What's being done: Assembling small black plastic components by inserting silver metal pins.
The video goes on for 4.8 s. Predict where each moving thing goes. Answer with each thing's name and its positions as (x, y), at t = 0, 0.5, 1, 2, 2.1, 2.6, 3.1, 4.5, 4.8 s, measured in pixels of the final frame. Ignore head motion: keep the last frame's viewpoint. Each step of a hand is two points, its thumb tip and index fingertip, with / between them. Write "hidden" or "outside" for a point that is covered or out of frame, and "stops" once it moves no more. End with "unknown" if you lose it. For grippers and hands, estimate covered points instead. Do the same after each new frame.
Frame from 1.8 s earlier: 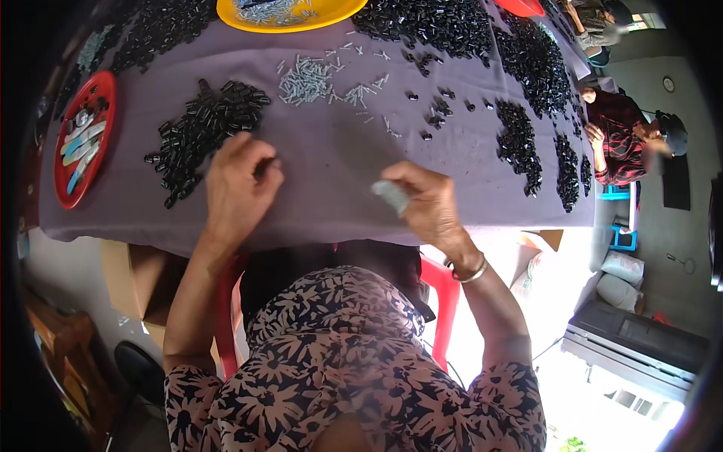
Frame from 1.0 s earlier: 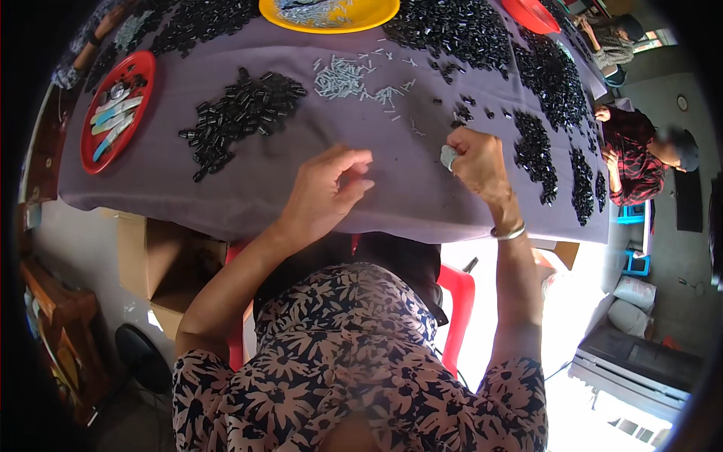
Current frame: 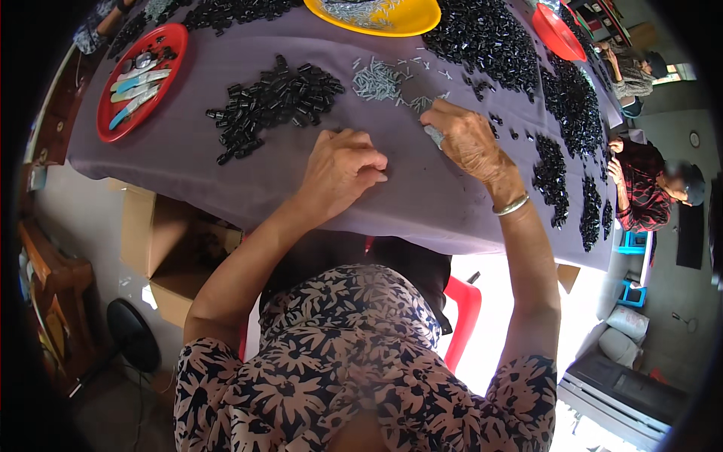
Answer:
black plastic housing: hidden (385, 167) (381, 166) hidden hidden (374, 167) (376, 171) (378, 165) (370, 166)
right hand: (443, 128)/(429, 120) (402, 156)/(404, 150) (398, 167)/(390, 154) (385, 155)/(379, 138) (385, 154)/(383, 137) (532, 147)/(531, 137) (508, 134)/(514, 127) (397, 167)/(385, 157) (388, 169)/(379, 161)

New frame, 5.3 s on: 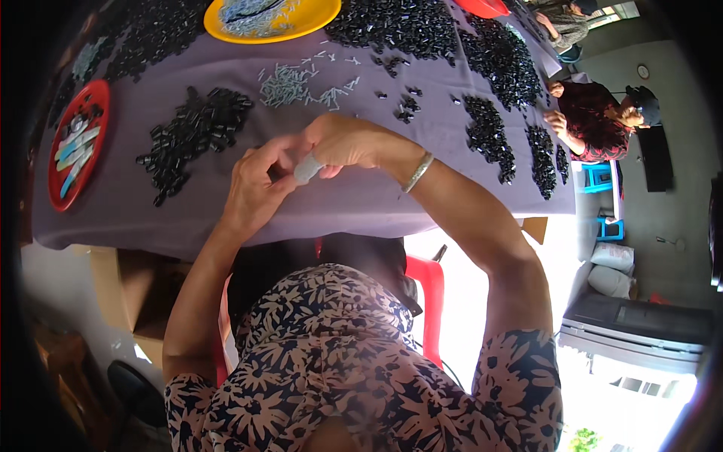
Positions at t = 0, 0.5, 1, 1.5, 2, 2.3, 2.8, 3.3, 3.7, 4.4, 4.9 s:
left hand: (298, 178)/(296, 145) (300, 188)/(302, 157) (290, 184)/(296, 168) (231, 148)/(230, 128) (250, 148)/(251, 133) (284, 166)/(281, 146) (311, 188)/(308, 174) (314, 181)/(313, 170) (315, 178)/(314, 170) (315, 177)/(310, 170) (315, 176)/(310, 166)
right hand: (299, 174)/(302, 166) (303, 184)/(309, 181) (312, 183)/(309, 183) (435, 154)/(436, 147) (480, 133)/(471, 124) (389, 143)/(385, 135) (319, 183)/(318, 174) (417, 104)/(411, 98) (396, 108)/(396, 108) (321, 169)/(320, 161) (322, 168)/(319, 159)

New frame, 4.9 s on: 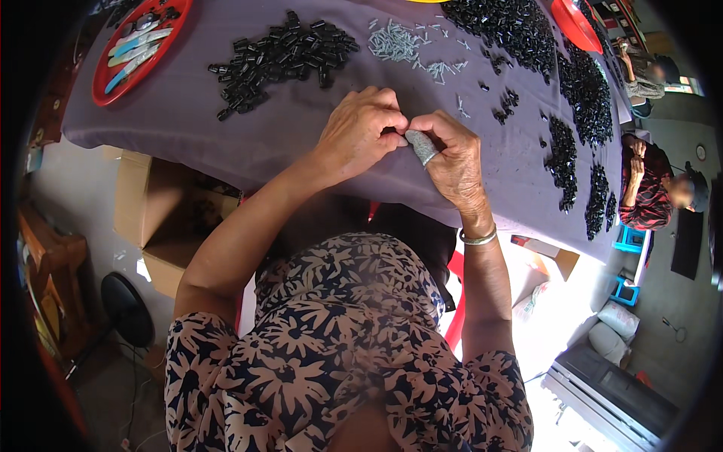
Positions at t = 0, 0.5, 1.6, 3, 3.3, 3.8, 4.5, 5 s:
silver metal pin: hidden (463, 111) (463, 111) (463, 111) (446, 117) (413, 128) hidden hidden
left hand: (399, 142)/(397, 130) (390, 138)/(393, 128) (392, 141)/(394, 134) (397, 140)/(401, 133) (397, 140)/(400, 133) (399, 140)/(402, 132) (399, 141)/(403, 123) (398, 139)/(411, 108)
right hand: (410, 136)/(412, 126) (405, 138)/(407, 128) (512, 127)/(514, 116) (473, 131)/(466, 124) (469, 129)/(462, 122) (421, 134)/(420, 122) (417, 139)/(412, 127) (407, 135)/(408, 131)

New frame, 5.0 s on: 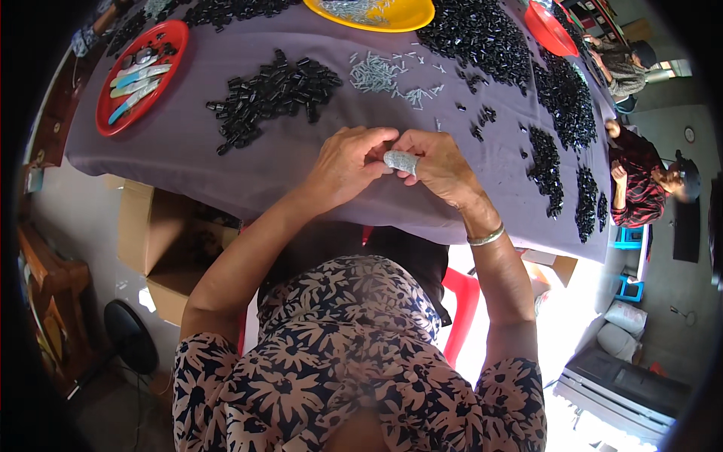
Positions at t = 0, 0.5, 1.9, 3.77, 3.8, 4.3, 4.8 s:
black plastic housing: hidden hidden hidden hidden hidden (373, 142) (379, 163)
left hand: (383, 164)/(394, 134) (383, 168)/(392, 135) (356, 147)/(360, 135) (366, 138)/(333, 155) (365, 139)/(340, 153) (367, 151)/(373, 135) (375, 166)/(375, 158)
right hand: (391, 160)/(392, 157) (385, 162)/(387, 161) (524, 156)/(525, 150) (501, 139)/(497, 132) (490, 138)/(487, 131) (371, 152)/(378, 142) (410, 167)/(408, 154)

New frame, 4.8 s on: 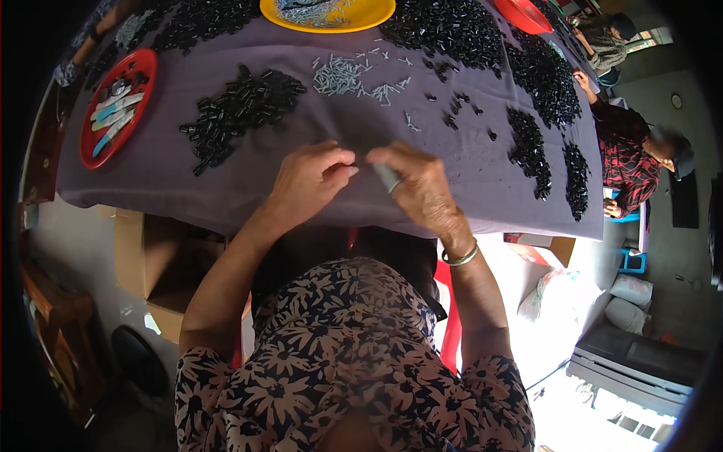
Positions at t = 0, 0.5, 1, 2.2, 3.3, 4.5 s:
right hand: (384, 165)/(379, 153) (421, 130)/(423, 124) (429, 136)/(425, 137) (440, 117)/(436, 106) (436, 117)/(431, 103) (439, 103)/(431, 96)

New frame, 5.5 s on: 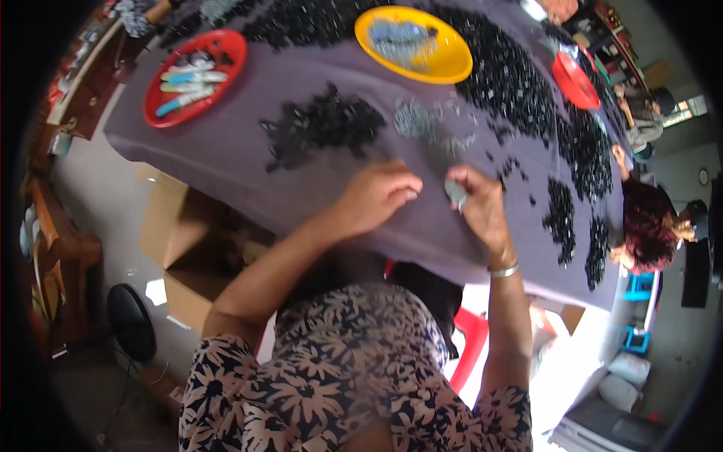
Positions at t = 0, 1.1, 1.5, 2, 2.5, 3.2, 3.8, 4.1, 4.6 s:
black plastic housing: hidden (406, 190) (402, 189) (395, 185) (387, 186) (397, 194) (401, 193) (401, 194) (409, 192)
left hand: (412, 196)/(415, 187) (403, 197)/(406, 189) (404, 199)/(402, 192) (402, 197)/(399, 189) (395, 199)/(389, 187) (395, 198)/(396, 189) (396, 198)/(398, 189) (397, 198)/(399, 191) (401, 198)/(404, 190)
right hand: (449, 183)/(448, 178) (429, 190)/(424, 180) (419, 191)/(411, 183) (418, 194)/(407, 186) (405, 192)/(404, 187) (520, 191)/(522, 183) (528, 198)/(528, 196) (511, 191)/(517, 189) (441, 183)/(442, 176)

